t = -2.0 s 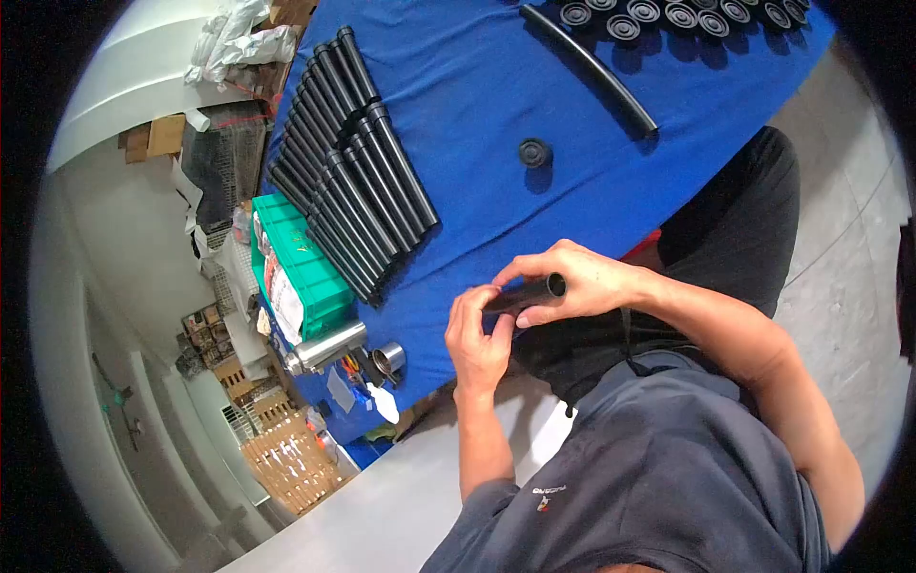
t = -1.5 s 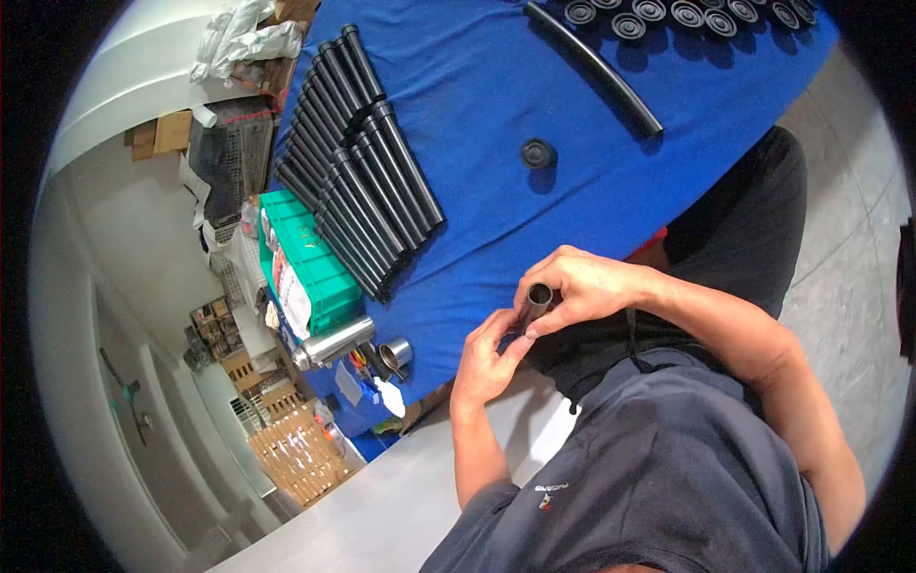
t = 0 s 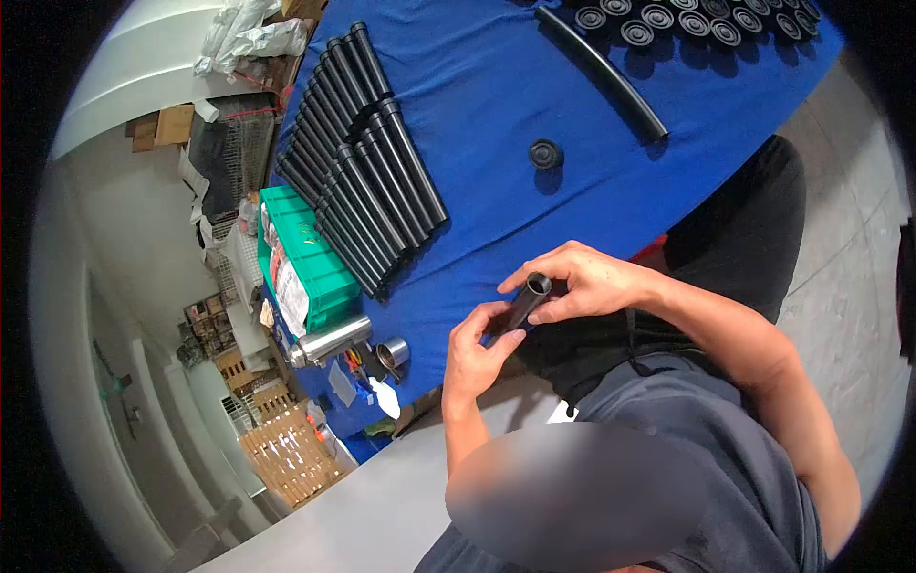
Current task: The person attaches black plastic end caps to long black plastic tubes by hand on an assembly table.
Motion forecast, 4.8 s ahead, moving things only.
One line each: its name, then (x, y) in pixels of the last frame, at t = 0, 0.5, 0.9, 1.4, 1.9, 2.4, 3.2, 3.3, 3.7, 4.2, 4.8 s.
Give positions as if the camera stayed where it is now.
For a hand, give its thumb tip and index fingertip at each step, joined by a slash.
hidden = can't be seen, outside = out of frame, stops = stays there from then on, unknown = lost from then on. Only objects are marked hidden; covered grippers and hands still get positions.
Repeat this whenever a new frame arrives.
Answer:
long black plastic tube: (517, 309) (516, 309) (447, 309) (494, 297) (512, 299) (507, 302) (448, 296) (448, 296) (450, 290) stops
round black plastic end cap: (545, 153) (545, 153) (545, 153) (545, 153) (545, 153) (545, 153) (551, 141) (541, 175) (540, 234) (544, 243) (539, 246)
left hand: (520, 333)/(510, 312) (518, 331)/(504, 296) (467, 326)/(464, 295) (491, 310)/(500, 317) (508, 313)/(498, 287) (510, 340)/(509, 330) (472, 285)/(461, 265) (477, 286)/(460, 265) (475, 283)/(461, 264) (480, 279)/(468, 260) (483, 280)/(470, 262)
right hand: (537, 322)/(511, 292) (536, 322)/(516, 297) (527, 339)/(495, 273) (530, 309)/(511, 281) (530, 316)/(512, 280) (524, 310)/(531, 281) (550, 176)/(522, 152) (538, 197)/(511, 172) (523, 265)/(507, 234) (532, 266)/(510, 240) (530, 270)/(505, 244)

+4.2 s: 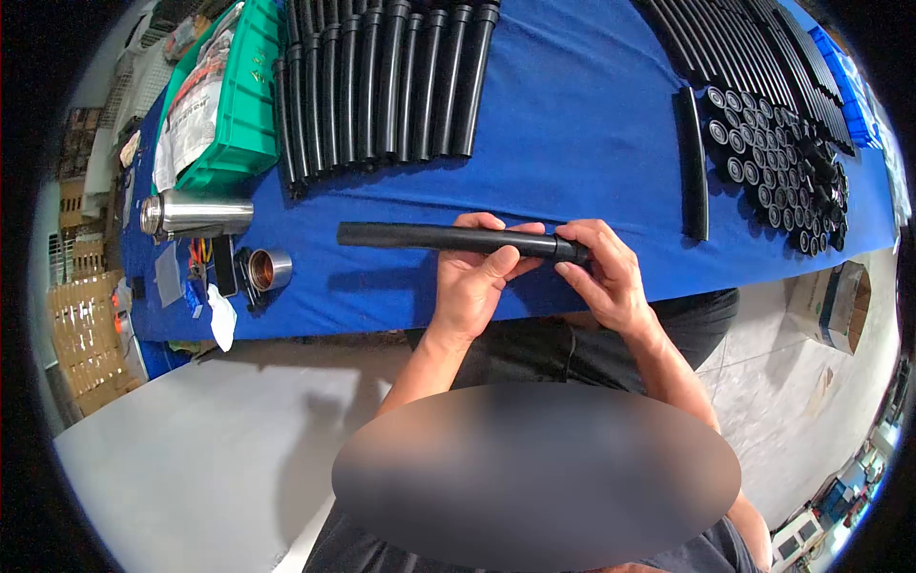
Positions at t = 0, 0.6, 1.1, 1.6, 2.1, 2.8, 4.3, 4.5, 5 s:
long black plastic tube: (455, 238) (458, 239) (474, 243) (483, 244) (492, 245) (490, 227) stops
left hand: (510, 249)/(499, 220) (510, 252)/(498, 223) (493, 249)/(492, 219) (481, 252)/(484, 220) (487, 254)/(488, 225) (475, 227)/(486, 197) (477, 230)/(480, 205) (481, 224)/(482, 200) (479, 221)/(487, 200)

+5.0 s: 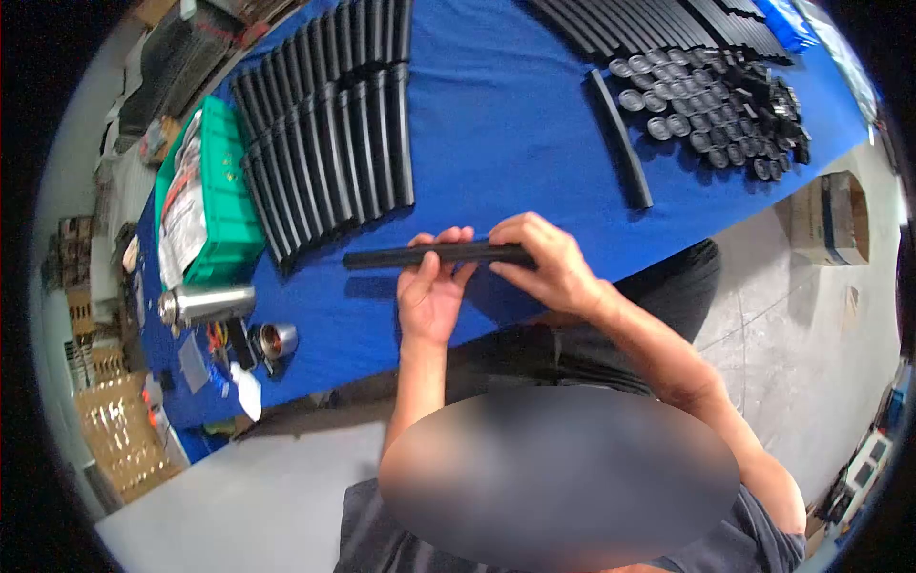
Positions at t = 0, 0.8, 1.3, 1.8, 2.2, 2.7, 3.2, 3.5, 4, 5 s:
left hand: (427, 257)/(429, 237) (430, 252)/(428, 234) (431, 258)/(428, 239) (432, 256)/(430, 235) (429, 256)/(429, 237) (432, 256)/(436, 235) (437, 259)/(439, 238) (441, 262)/(443, 240) stops

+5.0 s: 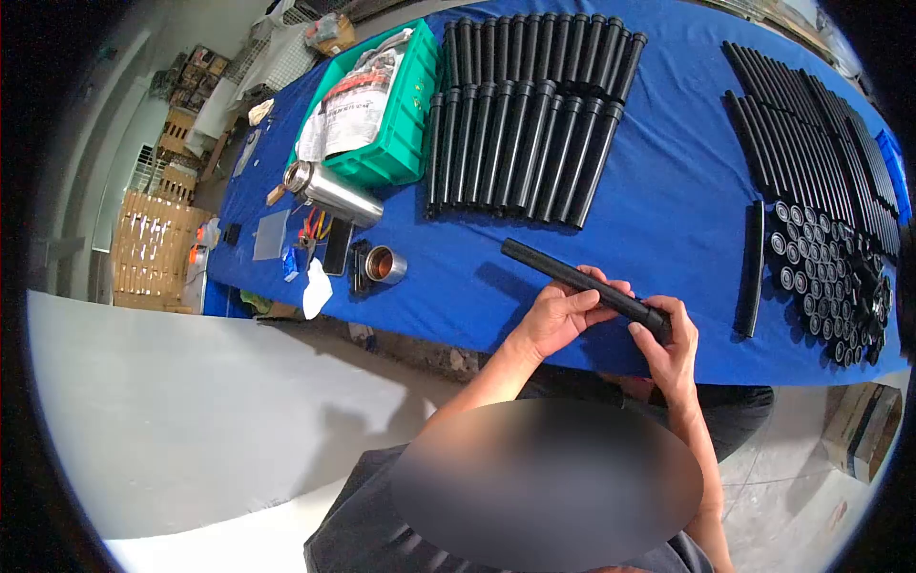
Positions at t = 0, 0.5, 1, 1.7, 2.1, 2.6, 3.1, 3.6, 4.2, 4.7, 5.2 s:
long black plastic tube: (582, 282) (584, 281) (587, 283) (583, 280) (583, 282) (587, 283) (605, 292) stops
left hand: (592, 294)/(602, 275) (592, 288)/(603, 274) (598, 295)/(608, 276) (595, 290)/(603, 272) (590, 290)/(600, 273) (589, 287)/(602, 271) (584, 292)/(599, 273) (582, 289)/(598, 274) (579, 285)/(597, 269) stops

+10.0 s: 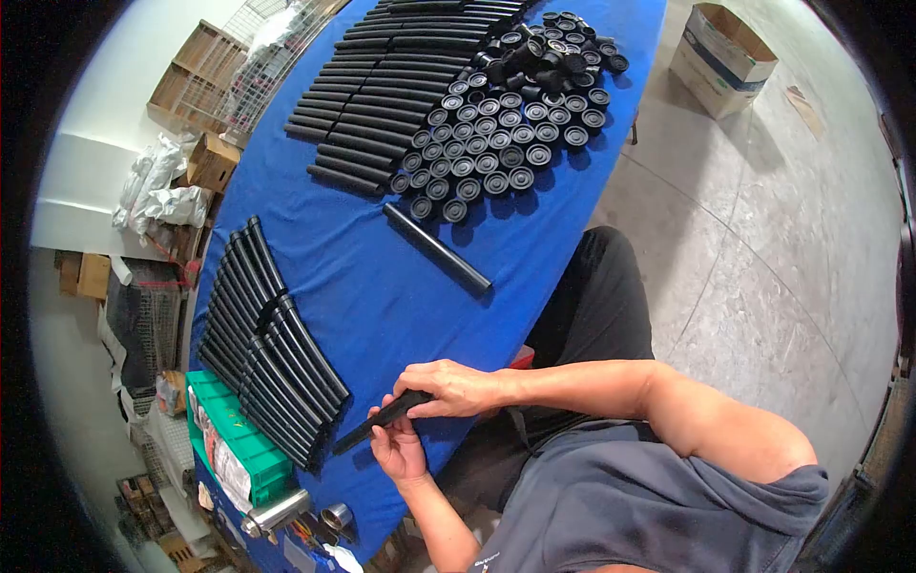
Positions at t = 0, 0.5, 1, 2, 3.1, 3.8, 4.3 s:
long black plastic tube: (381, 420) (379, 419) (377, 420) (376, 421) (261, 307) (266, 255) (267, 256)
round black plastic end cap: (418, 397) (415, 398) (414, 398) (413, 395) (237, 273) (247, 222) (247, 223)
left hand: (371, 429)/(373, 408) (371, 429)/(373, 407) (371, 431)/(372, 410) (375, 432)/(373, 410) (279, 332)/(265, 327) (259, 254)/(249, 242) (271, 251)/(248, 242)
right hand: (410, 419)/(401, 395) (411, 417)/(402, 394) (408, 415)/(401, 390) (409, 412)/(401, 390) (329, 324)/(326, 300) (334, 330)/(332, 315) (334, 330)/(334, 317)

